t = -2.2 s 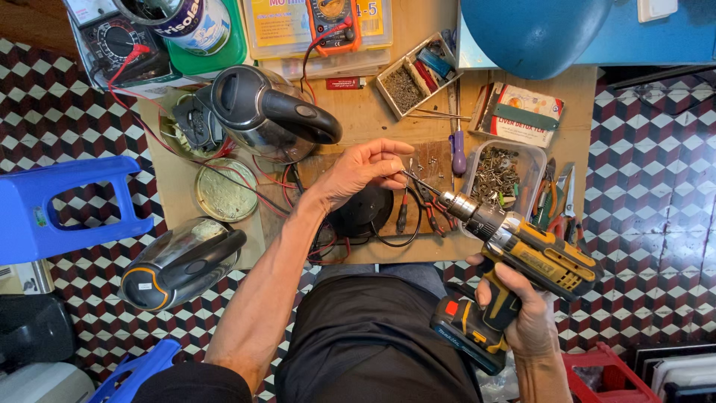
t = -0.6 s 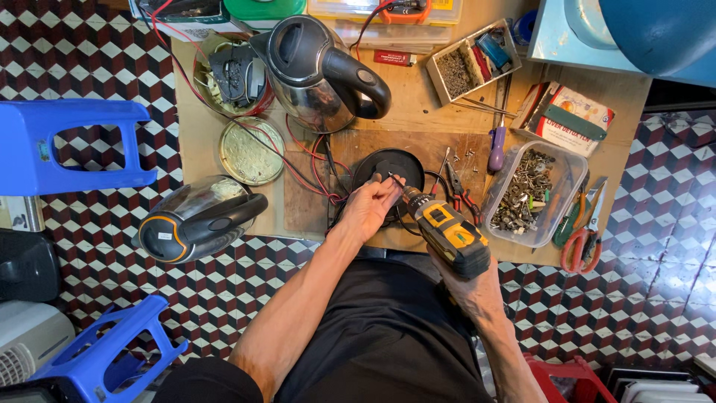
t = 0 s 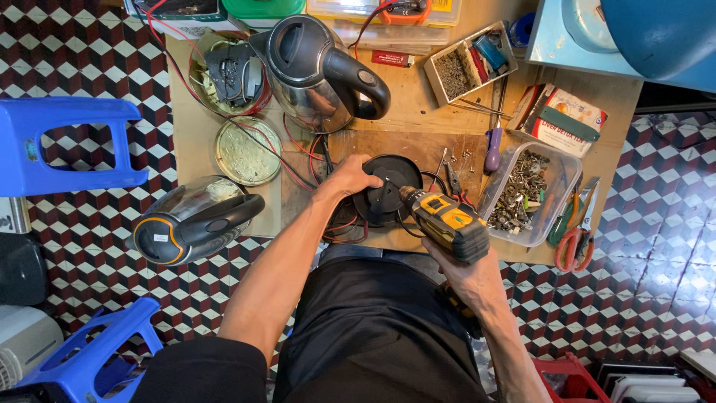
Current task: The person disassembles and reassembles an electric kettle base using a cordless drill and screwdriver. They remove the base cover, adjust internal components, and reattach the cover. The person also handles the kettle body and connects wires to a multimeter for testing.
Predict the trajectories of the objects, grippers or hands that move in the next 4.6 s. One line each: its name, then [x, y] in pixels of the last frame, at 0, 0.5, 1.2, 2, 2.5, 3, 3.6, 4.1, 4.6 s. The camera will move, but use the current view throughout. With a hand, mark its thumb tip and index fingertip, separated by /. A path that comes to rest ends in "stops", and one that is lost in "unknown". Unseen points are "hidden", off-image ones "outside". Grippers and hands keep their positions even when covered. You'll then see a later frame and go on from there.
yellow and black cordless drill: [449, 225] [446, 222] [444, 221] [444, 221] [438, 221] [434, 226] stops
right hand: [426, 246]/[434, 242] [417, 242]/[427, 239] [414, 241]/[426, 242] [414, 241]/[429, 242] [414, 240]/[428, 232] [431, 241]/[431, 208] [436, 234]/[432, 205] [452, 236]/[431, 195] [449, 228]/[431, 193]

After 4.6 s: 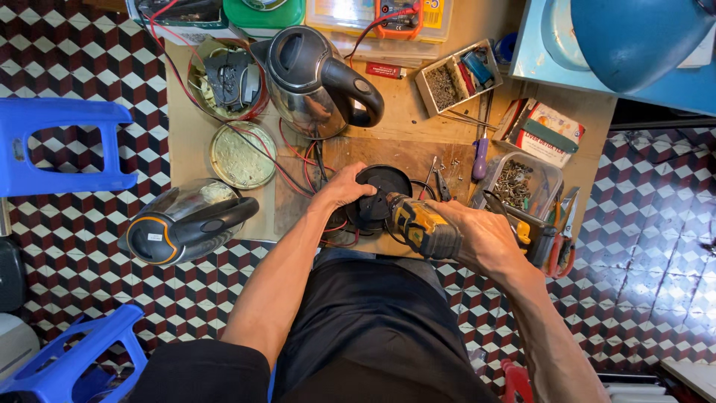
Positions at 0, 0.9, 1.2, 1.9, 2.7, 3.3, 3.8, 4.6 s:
yellow and black cordless drill: [427, 228] [528, 201] [528, 195] [539, 194] stops
round black kettle base: [379, 197] [423, 196] [433, 211] [456, 181] [506, 126] [503, 129] [496, 142] [491, 146]
left hand: [373, 192]/[371, 174] [399, 209]/[405, 189] [412, 230]/[429, 225] [389, 180]/[415, 162] [496, 145]/[492, 128] [502, 142]/[491, 131] [499, 124]/[478, 124] [495, 127]/[482, 120]
right hand: [446, 233]/[428, 198] [541, 198]/[522, 189] [521, 210]/[539, 216] [493, 191]/[478, 171] [525, 143]/[517, 123] [528, 129]/[513, 119] [520, 131]/[506, 108] [510, 134]/[505, 113]

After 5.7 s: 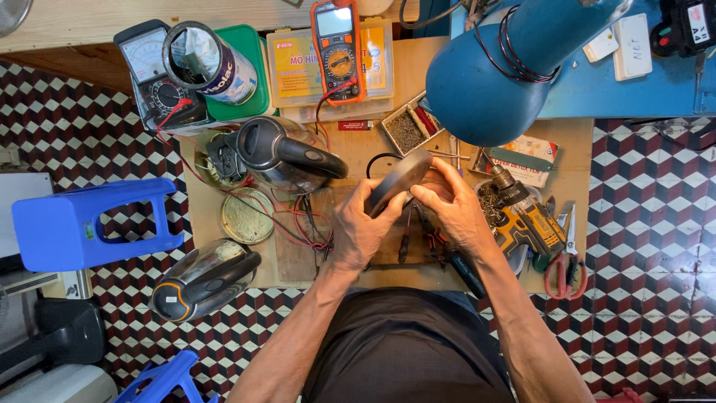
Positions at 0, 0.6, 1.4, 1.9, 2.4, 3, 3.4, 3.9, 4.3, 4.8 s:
round black kettle base: [399, 185] [412, 200] [406, 206] [406, 208] [408, 207] [417, 205] [424, 210] [412, 210] [405, 212] [406, 213]
left hand: [404, 197]/[388, 188] [413, 223]/[407, 196] [403, 234]/[401, 210] [400, 245]/[414, 223] [419, 262]/[421, 229] [426, 213]/[425, 184] [417, 209]/[416, 181] [411, 210]/[405, 191] [400, 203]/[401, 186] [388, 198]/[388, 190]
right hand: [418, 190]/[426, 159] [425, 200]/[425, 175] [424, 204]/[430, 166] [426, 217]/[424, 176] [432, 213]/[427, 179] [434, 209]/[427, 178] [444, 192]/[429, 174] [430, 194]/[428, 191] [423, 197]/[425, 197] [425, 202]/[418, 193]

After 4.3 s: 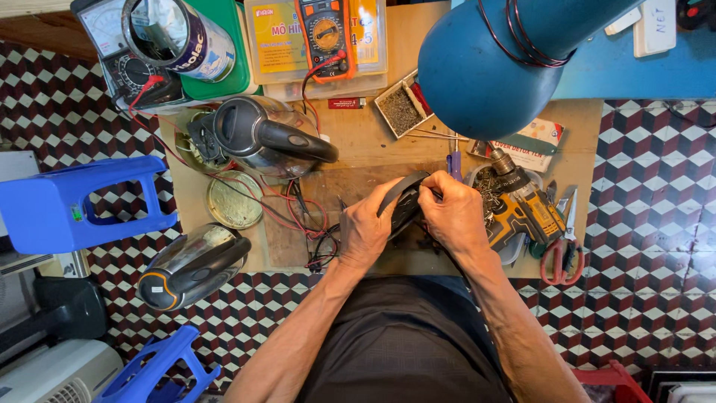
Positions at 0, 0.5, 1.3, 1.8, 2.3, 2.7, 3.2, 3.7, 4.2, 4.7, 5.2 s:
round black kettle base: [404, 205] [405, 206] [410, 222] [401, 236] [402, 256] [403, 258] [404, 262] [402, 262] [391, 243] [404, 217] [413, 202]
left hand: [398, 196]/[399, 178] [385, 189]/[386, 181] [404, 218]/[402, 203] [402, 226]/[396, 212] [404, 251]/[393, 231] [403, 256]/[396, 242] [407, 256]/[398, 244] [401, 257]/[396, 245] [381, 251]/[386, 225] [404, 239]/[392, 175] [407, 224]/[398, 158]
right hand: [423, 188]/[425, 188] [425, 194]/[418, 184] [424, 212]/[425, 203] [422, 218]/[428, 208] [413, 236]/[419, 237] [414, 241]/[426, 243] [422, 249]/[425, 245] [418, 249]/[420, 248] [396, 234]/[405, 211] [406, 213]/[417, 187] [412, 197]/[420, 172]

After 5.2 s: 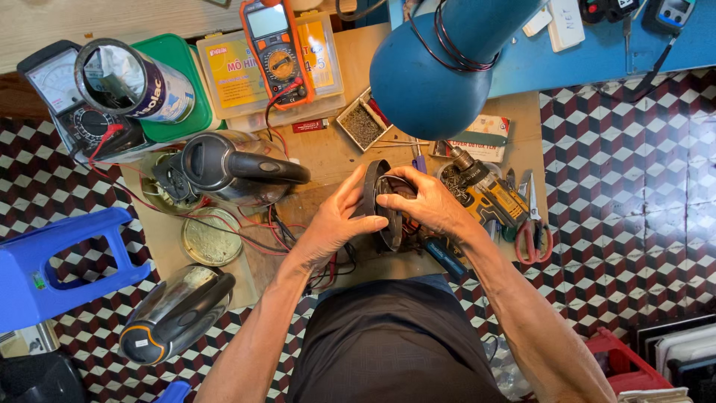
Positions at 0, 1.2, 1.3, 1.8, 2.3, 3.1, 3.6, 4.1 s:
round black kettle base: [384, 205] [379, 197] [378, 195] [374, 201] [372, 214] [380, 262] stops
left hand: [382, 225]/[364, 167] [376, 225]/[356, 161] [374, 222]/[358, 162] [351, 194]/[350, 176] [350, 188]/[349, 168] [368, 238]/[359, 237] [383, 254]/[376, 235] [380, 252]/[373, 234]
right hand: [382, 200]/[386, 177] [375, 211]/[383, 164] [374, 213]/[383, 165] [396, 188]/[392, 175] [409, 207]/[389, 185] [406, 241]/[389, 227] [411, 236]/[392, 228] [402, 242]/[385, 229]

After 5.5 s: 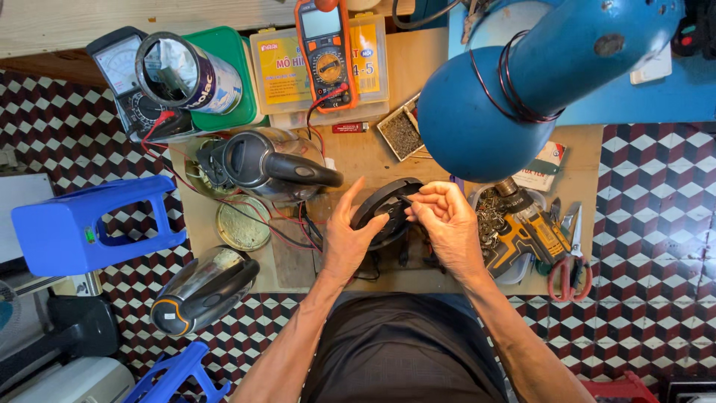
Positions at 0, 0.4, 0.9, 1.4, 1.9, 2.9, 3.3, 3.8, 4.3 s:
round black kettle base: [387, 213] [392, 200] [391, 207] [389, 216] [394, 216] [432, 214] [428, 213] [424, 205] [418, 200]
left hand: [385, 219]/[363, 179] [389, 208]/[368, 164] [392, 213]/[373, 175] [385, 210]/[378, 197] [387, 213]/[379, 196] [419, 226]/[421, 191] [417, 220]/[402, 165] [384, 188]/[395, 167] [371, 179]/[392, 167]
right hand: [417, 204]/[421, 192] [418, 195]/[414, 198] [414, 198]/[420, 203] [414, 204]/[417, 205] [413, 212]/[432, 180] [442, 229]/[436, 210] [446, 209]/[432, 196] [436, 194]/[418, 179] [429, 189]/[413, 185]

